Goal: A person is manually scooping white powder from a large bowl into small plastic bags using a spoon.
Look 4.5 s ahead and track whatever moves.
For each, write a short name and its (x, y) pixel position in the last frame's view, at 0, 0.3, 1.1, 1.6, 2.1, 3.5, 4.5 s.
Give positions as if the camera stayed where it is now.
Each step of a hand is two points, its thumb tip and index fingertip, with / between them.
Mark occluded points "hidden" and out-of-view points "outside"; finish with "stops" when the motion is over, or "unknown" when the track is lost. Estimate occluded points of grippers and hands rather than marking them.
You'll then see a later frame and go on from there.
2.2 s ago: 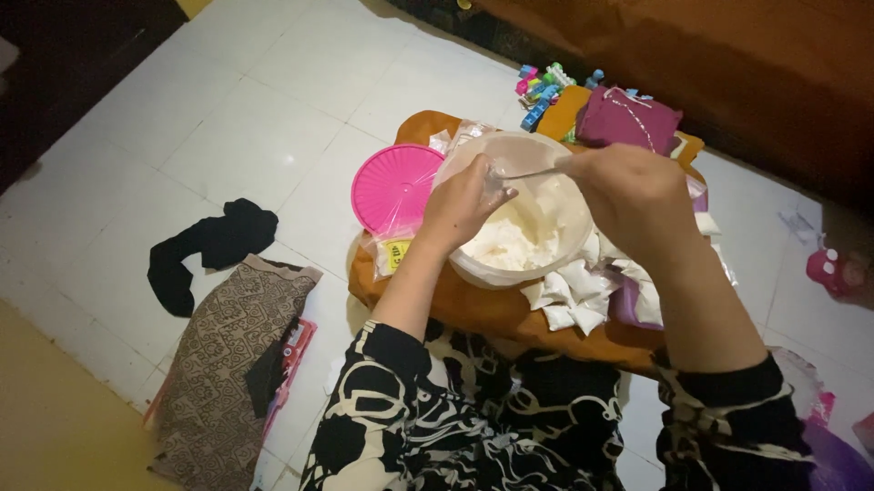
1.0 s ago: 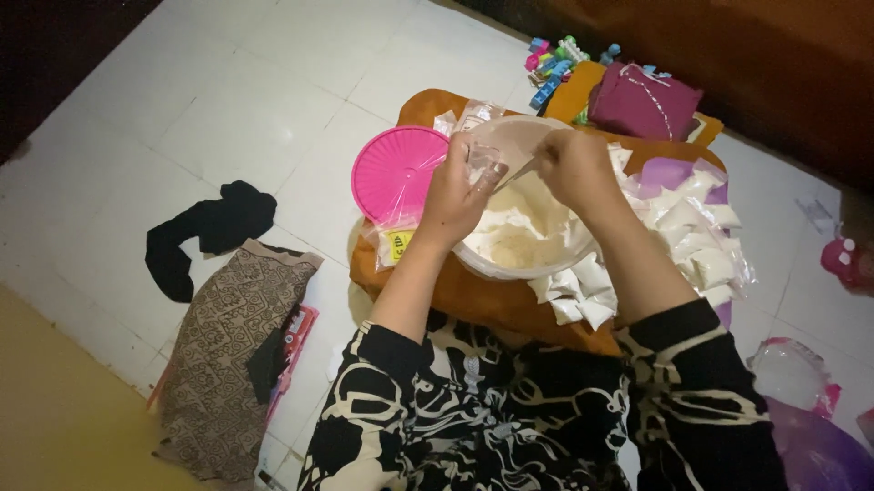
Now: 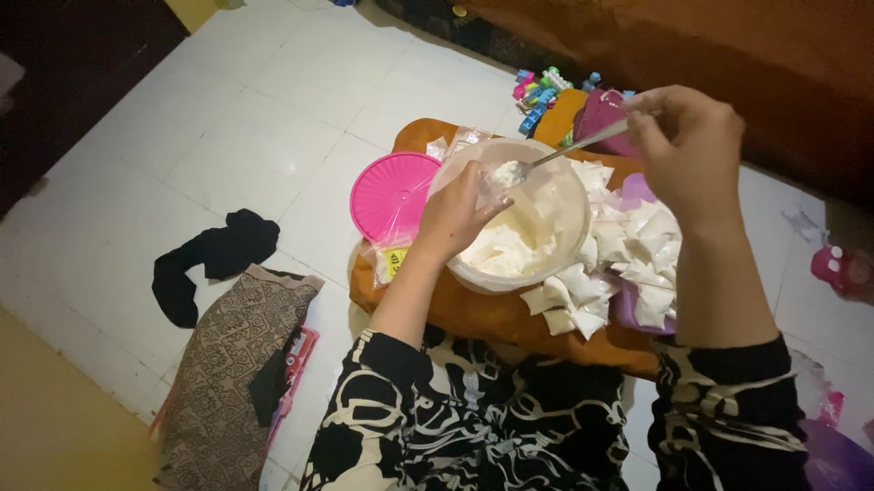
metal spoon: (568, 149) (527, 179) (523, 186) (520, 189) (515, 184) (540, 160) (509, 189)
small clear plastic bag: (493, 184) (489, 190) (473, 175) (473, 176) (474, 177) (486, 186) (468, 169)
left hand: (507, 201)/(482, 181) (506, 199)/(487, 182) (491, 177)/(477, 168) (495, 181)/(476, 167) (497, 182)/(477, 168) (503, 198)/(479, 184) (488, 173)/(474, 165)
right hand: (641, 121)/(632, 105) (560, 163)/(552, 169) (546, 175)/(543, 180) (538, 172)/(535, 175) (535, 166)/(528, 169) (596, 133)/(581, 131) (517, 186)/(513, 183)

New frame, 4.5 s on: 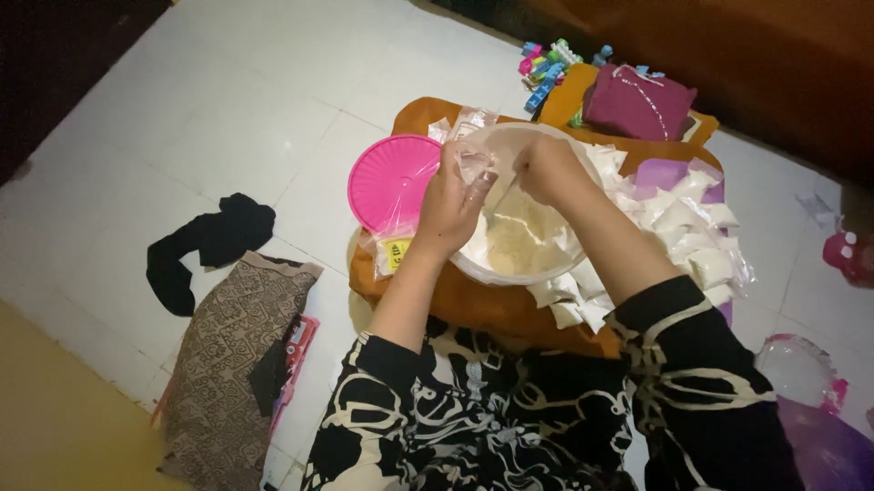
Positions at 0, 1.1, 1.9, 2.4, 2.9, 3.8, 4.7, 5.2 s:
metal spoon: (515, 179) (589, 120) (582, 146) (516, 181) (537, 146) (542, 155) (508, 168) (519, 166)
small clear plastic bag: (474, 162) (489, 172) (478, 166) stops
left hand: (495, 167)/(480, 157) (505, 183)/(478, 174) (503, 170)/(479, 162) (504, 172)/(481, 160) (508, 175)/(479, 163) (511, 181)/(480, 171) (507, 169)/(481, 161) (511, 173)/(480, 163)
right hand: (523, 175)/(519, 172) (688, 94)/(675, 80) (634, 124)/(622, 141) (527, 183)/(523, 184) (578, 130)/(569, 119) (597, 137)/(581, 139) (518, 163)/(515, 161) (537, 160)/(530, 155)

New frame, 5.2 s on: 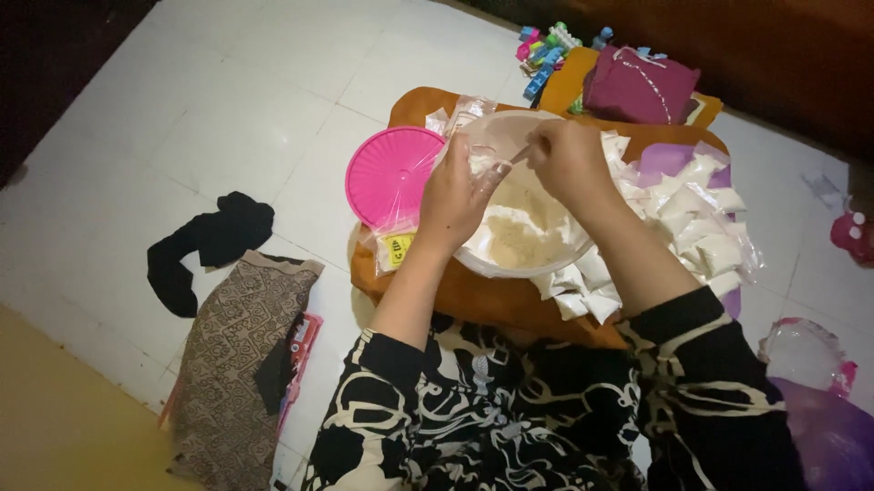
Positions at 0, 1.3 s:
metal spoon: (519, 155) (567, 141)
left hand: (512, 163)/(479, 153) (514, 183)/(487, 162)
right hand: (537, 148)/(530, 144) (648, 118)/(638, 99)

